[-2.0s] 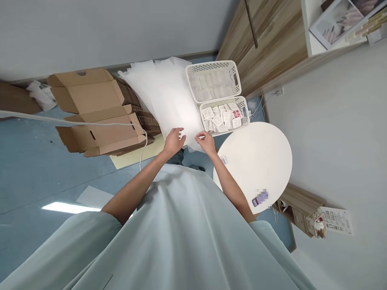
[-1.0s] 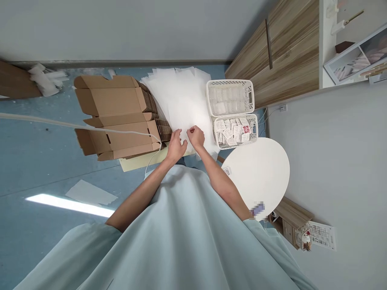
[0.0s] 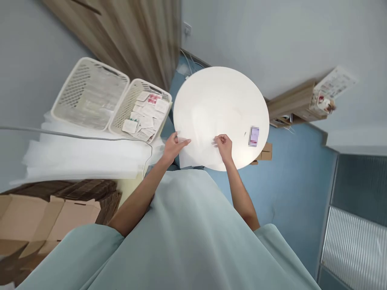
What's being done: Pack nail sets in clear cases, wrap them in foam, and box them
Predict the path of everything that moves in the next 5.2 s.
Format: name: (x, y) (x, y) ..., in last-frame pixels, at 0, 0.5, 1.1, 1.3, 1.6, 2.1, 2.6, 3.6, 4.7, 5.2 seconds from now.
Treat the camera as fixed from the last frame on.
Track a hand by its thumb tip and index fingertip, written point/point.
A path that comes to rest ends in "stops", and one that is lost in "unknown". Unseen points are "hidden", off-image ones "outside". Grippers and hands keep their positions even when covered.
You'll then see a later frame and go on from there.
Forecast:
white foam sheet: (197, 137) (220, 147) (216, 146) (216, 146) (217, 146) (217, 146) (217, 144) (212, 145) stops
clear nail set case: (195, 142) (195, 142) (195, 142) (193, 144) (195, 145) (213, 152) (213, 153) hidden hidden hidden
left hand: (189, 139)/(182, 131) (211, 142)/(205, 136) (200, 142)/(199, 137) (197, 149)/(197, 142) (195, 152)/(198, 143) (212, 157)/(215, 148) (210, 157)/(215, 148) (206, 153)/(205, 154) (212, 165)/(215, 152) (209, 161)/(214, 151)
right hand: (216, 137)/(217, 139) (233, 147)/(233, 150) (229, 146)/(229, 149) (231, 146)/(231, 148) (230, 149)/(231, 149) (228, 158)/(229, 158) (223, 158)/(222, 160) (212, 155)/(212, 157) (215, 153)/(215, 154) (220, 157)/(215, 150)

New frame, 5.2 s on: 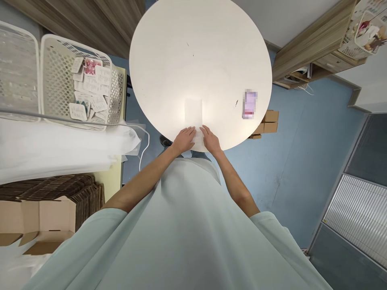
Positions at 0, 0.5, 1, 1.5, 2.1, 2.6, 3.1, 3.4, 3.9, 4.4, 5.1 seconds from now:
white foam sheet: (194, 123) (191, 119) (191, 117) (191, 117) (191, 126) (190, 119) (186, 120) (181, 119) (167, 122) stops
left hand: (192, 143)/(198, 130) (192, 133)/(190, 128) (187, 128)/(183, 121) (190, 131)/(192, 118) (191, 136)/(188, 126) (187, 124)/(184, 126) (184, 126)/(178, 125) (178, 125)/(176, 120) (162, 127)/(162, 120) (165, 136)/(166, 129) (121, 166)/(119, 159)
right hand: (205, 137)/(199, 129) (199, 131)/(197, 127) (198, 124)/(199, 124) (196, 129)/(191, 119) (194, 136)/(194, 127) (196, 121)/(198, 121) (192, 123)/(189, 115) (185, 130)/(185, 120) (173, 133)/(171, 127) (186, 136)/(185, 137) (161, 155)/(163, 153)

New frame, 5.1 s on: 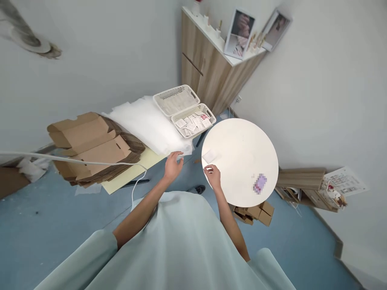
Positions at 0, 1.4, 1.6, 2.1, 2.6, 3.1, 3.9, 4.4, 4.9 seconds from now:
brown cardboard mailer box: hidden (88, 144) (88, 145) (91, 125) (205, 142) (235, 166) (233, 170) stops
left hand: (181, 158)/(183, 154) (113, 161)/(119, 161) (109, 160)/(119, 159) (93, 146)/(110, 136) (200, 162)/(213, 162) (225, 181)/(231, 184) (215, 177)/(219, 176) (216, 177)/(219, 172) (219, 172)/(224, 166)
right hand: (205, 168)/(205, 169) (127, 165)/(128, 161) (128, 166)/(129, 164) (134, 136)/(140, 137) (231, 161)/(228, 163) (247, 185)/(242, 188) (239, 176)/(242, 172) (228, 181)/(239, 170) (228, 185)/(238, 172)

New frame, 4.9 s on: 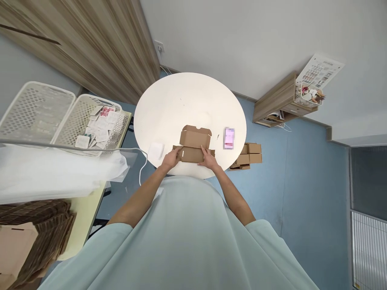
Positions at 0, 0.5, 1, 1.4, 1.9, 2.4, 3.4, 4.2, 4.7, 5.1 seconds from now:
left hand: (180, 158)/(182, 149) (176, 155)/(176, 148) (187, 157)/(184, 156) (182, 157)/(181, 153) (180, 158)/(181, 155) (180, 157)/(179, 155) (179, 160)/(178, 160) (170, 154)/(168, 155) (161, 153)/(151, 149) (162, 152)/(156, 150)
right hand: (198, 164)/(201, 144) (197, 165)/(200, 145) (197, 165)/(200, 145) (197, 166)/(200, 145) (196, 165)/(198, 145) (206, 157)/(211, 149) (199, 159)/(201, 161) (202, 158)/(205, 163) (199, 159)/(200, 164) (197, 158)/(199, 162)

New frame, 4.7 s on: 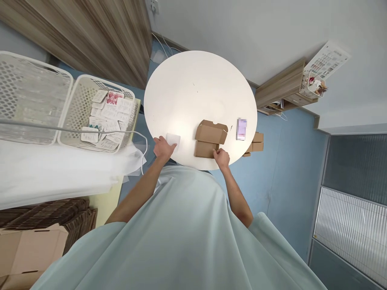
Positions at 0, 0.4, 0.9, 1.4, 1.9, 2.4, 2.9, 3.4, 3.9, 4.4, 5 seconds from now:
white foam sheet: (173, 140) (179, 141) (211, 149) (211, 149) (220, 151) (220, 151) hidden hidden hidden hidden hidden
left hand: (176, 144)/(165, 140) (177, 144)/(171, 141) (206, 149)/(199, 147) (203, 148)/(200, 147) (200, 133)/(189, 124) (206, 132)/(196, 119) (205, 144)/(204, 131) (203, 150)/(204, 141) (201, 157)/(202, 150) (199, 153)/(200, 149) (205, 149)/(204, 147)
right hand: (214, 150)/(215, 155) (214, 149)/(215, 153) (211, 151)/(213, 151) (209, 153)/(207, 151) (222, 139)/(227, 133) (220, 133)/(223, 124) (222, 146)/(223, 135) (224, 153)/(224, 144) (222, 156)/(219, 152) (221, 155)/(219, 152) (222, 150)/(221, 148)

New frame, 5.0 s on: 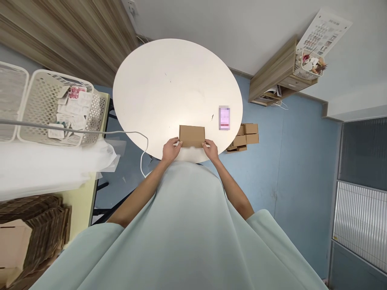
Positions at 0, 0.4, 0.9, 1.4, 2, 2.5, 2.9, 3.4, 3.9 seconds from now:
brown cardboard mailer box: (192, 136) (194, 143) (194, 143) (194, 142) (193, 145) (193, 150) (196, 148) (220, 167) (241, 161)
left hand: (181, 142)/(181, 140) (182, 143)/(182, 145) (182, 145)/(181, 144) (183, 142)/(181, 142) (182, 149)/(182, 147) (185, 155)/(183, 152) (184, 155)/(183, 151) (209, 174)/(209, 168) (235, 167)/(235, 164)
right hand: (202, 142)/(203, 140) (208, 142)/(206, 146) (207, 145)/(206, 148) (206, 144)/(206, 147) (206, 148)/(206, 146) (205, 155)/(204, 153) (207, 158)/(208, 155) (231, 180)/(232, 178) (253, 172)/(251, 170)

